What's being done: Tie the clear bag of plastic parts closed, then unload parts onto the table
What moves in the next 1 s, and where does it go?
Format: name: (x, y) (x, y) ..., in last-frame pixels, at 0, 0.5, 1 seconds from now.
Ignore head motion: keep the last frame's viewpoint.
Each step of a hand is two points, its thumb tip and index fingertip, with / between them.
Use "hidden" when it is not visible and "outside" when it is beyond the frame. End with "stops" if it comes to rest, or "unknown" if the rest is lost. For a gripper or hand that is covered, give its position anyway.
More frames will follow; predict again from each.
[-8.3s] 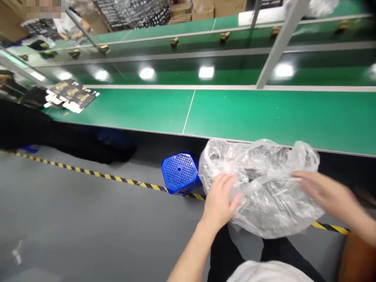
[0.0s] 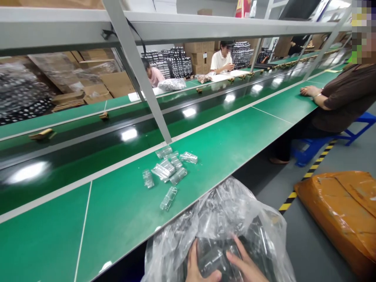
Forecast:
handful of clear plastic parts: (214, 259) (193, 229) (171, 197)

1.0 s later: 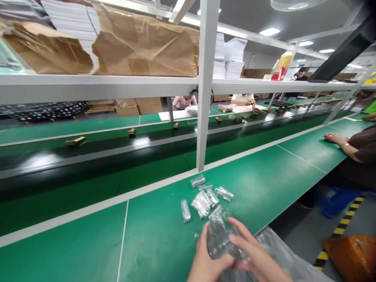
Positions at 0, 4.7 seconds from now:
handful of clear plastic parts: (221, 238) (201, 212)
left hand: (227, 260)/(207, 226) (258, 280)/(249, 265)
right hand: (233, 236)/(230, 222) (265, 260)/(249, 248)

